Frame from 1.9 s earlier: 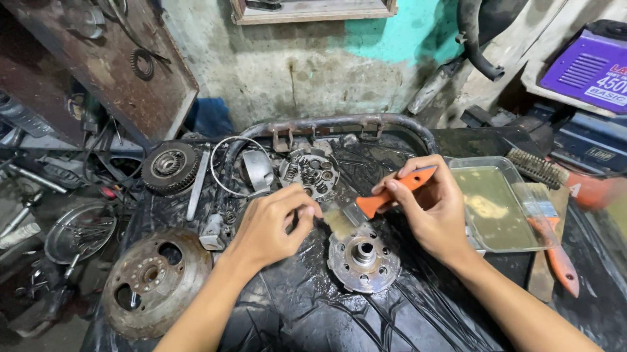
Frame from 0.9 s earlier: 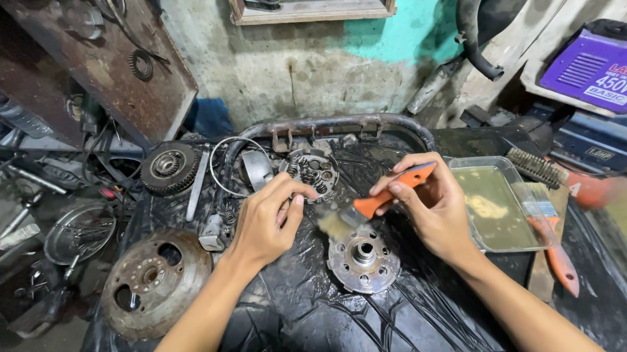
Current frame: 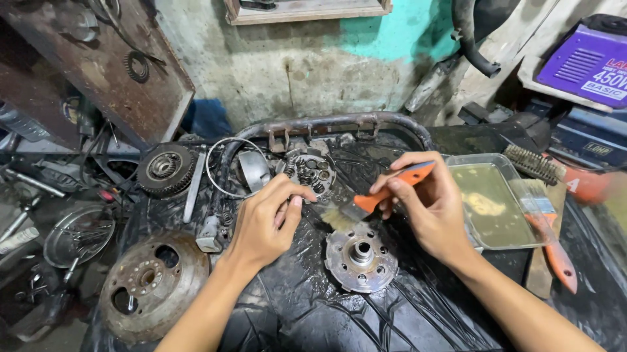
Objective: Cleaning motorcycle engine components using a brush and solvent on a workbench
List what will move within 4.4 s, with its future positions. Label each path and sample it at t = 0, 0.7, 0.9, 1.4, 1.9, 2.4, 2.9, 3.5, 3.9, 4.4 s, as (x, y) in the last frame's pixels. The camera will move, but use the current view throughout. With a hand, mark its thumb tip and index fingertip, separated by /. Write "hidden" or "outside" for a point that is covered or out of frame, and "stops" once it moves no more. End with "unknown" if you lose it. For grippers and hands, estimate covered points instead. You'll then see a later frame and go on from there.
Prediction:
orange-handled paintbrush with dark handle trim: (376, 198) (385, 196) (398, 191) (402, 200) (417, 194) (397, 193) (397, 194) (406, 195) (396, 196) (398, 195)
left hand: (299, 198)/(313, 199) (299, 198)/(312, 200) (299, 198)/(313, 201) (301, 199)/(314, 201) (320, 220)/(319, 221) (326, 239)/(320, 239) (326, 241)/(318, 245) stops
right hand: (389, 181)/(392, 166) (404, 169)/(405, 156) (414, 165)/(415, 151) (416, 166)/(415, 151) (435, 157)/(432, 140) (415, 166)/(415, 150) (414, 169)/(416, 158) (424, 167)/(426, 161) (412, 173)/(414, 163) (417, 173)/(418, 157)

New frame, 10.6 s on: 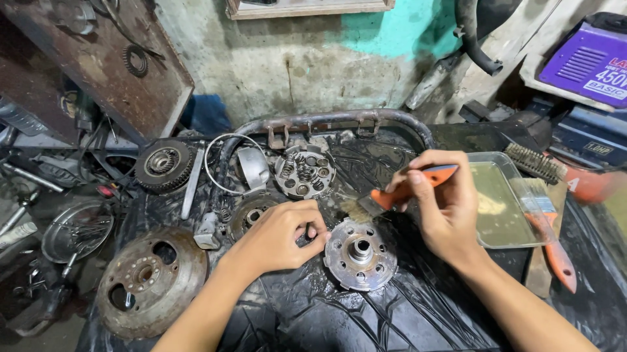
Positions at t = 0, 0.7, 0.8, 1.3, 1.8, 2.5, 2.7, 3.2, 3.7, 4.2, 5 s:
orange-handled paintbrush with dark handle trim: (397, 196) (401, 199) (412, 199) (412, 207) (410, 211) (427, 206) (427, 233) (440, 225) (437, 233) (417, 255) (378, 211)
left hand: (326, 241)/(316, 242) (327, 241)/(315, 243) (326, 240)/(316, 244) (327, 240)/(315, 243) (326, 241)/(315, 243) (341, 277)/(335, 224) (343, 298)/(345, 222) (344, 297)/(339, 229) (345, 297)/(339, 225) (347, 295)/(340, 225) (347, 296)/(332, 233)
right hand: (415, 173)/(417, 163) (416, 175)/(416, 165) (422, 170)/(423, 160) (421, 160)/(413, 151) (414, 157)/(404, 151) (447, 160)/(442, 156) (451, 195)/(444, 187) (461, 183)/(459, 173) (456, 196)/(455, 182) (448, 243)/(448, 220) (395, 202)/(395, 198)

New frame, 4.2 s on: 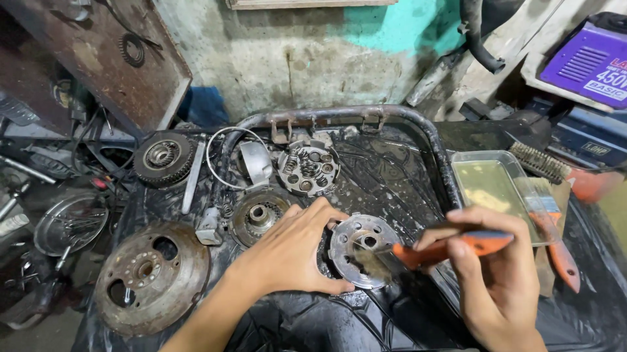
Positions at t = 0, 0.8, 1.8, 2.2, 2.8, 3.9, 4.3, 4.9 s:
orange-handled paintbrush with dark handle trim: (427, 253) (388, 208) (404, 267) (425, 250) (402, 270) (366, 263) (363, 257) (447, 254)
left hand: (352, 293)/(345, 222) (353, 294)/(337, 230) (352, 295)/(336, 227) (351, 294)/(335, 227) (351, 294)/(336, 226) (349, 295)/(336, 227) stops
right hand: (459, 242)/(459, 219) (405, 200)/(405, 196) (414, 289)/(414, 287) (447, 234)/(439, 229) (406, 282)/(399, 266) (388, 291)/(379, 287) (383, 284)/(376, 277) (489, 254)/(482, 246)

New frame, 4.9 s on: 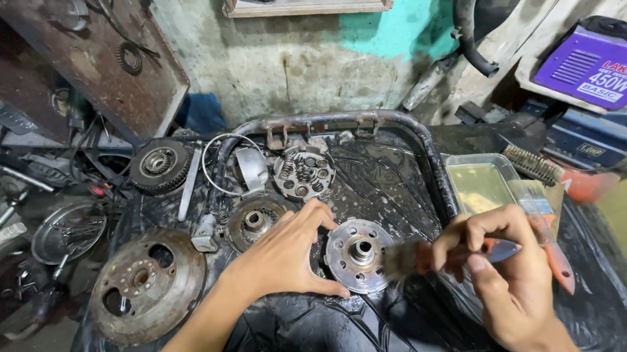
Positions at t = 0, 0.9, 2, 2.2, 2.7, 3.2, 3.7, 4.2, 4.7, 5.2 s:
orange-handled paintbrush with dark handle trim: (439, 257) (394, 215) (446, 225) (427, 238) (383, 210) (403, 266) (429, 224) (397, 192) (401, 202) (403, 197)
right hand: (479, 257)/(473, 250) (410, 215)/(416, 213) (483, 211)/(488, 203) (454, 204)/(460, 205) (400, 207)/(397, 202) (434, 267)/(438, 263) (462, 193)/(463, 181) (404, 152)/(392, 141) (403, 159)/(391, 151) (408, 151)/(401, 148)

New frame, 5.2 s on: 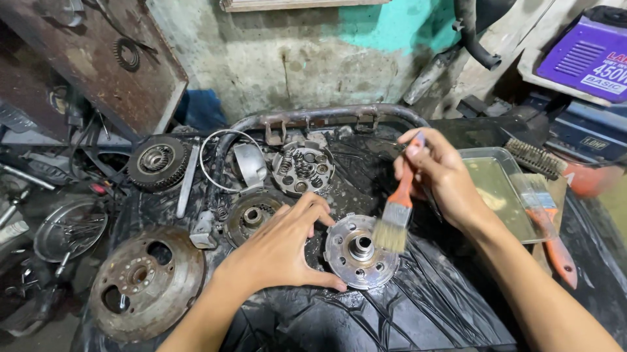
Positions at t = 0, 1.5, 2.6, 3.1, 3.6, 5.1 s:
orange-handled paintbrush with dark handle trim: (403, 193) (418, 192) (409, 194) (427, 241) (419, 256) (352, 220)
right hand: (408, 147)/(400, 143) (432, 145)/(437, 139) (424, 183)/(427, 181) (436, 239)/(437, 235) (425, 266)/(437, 258) (346, 208)/(360, 206)

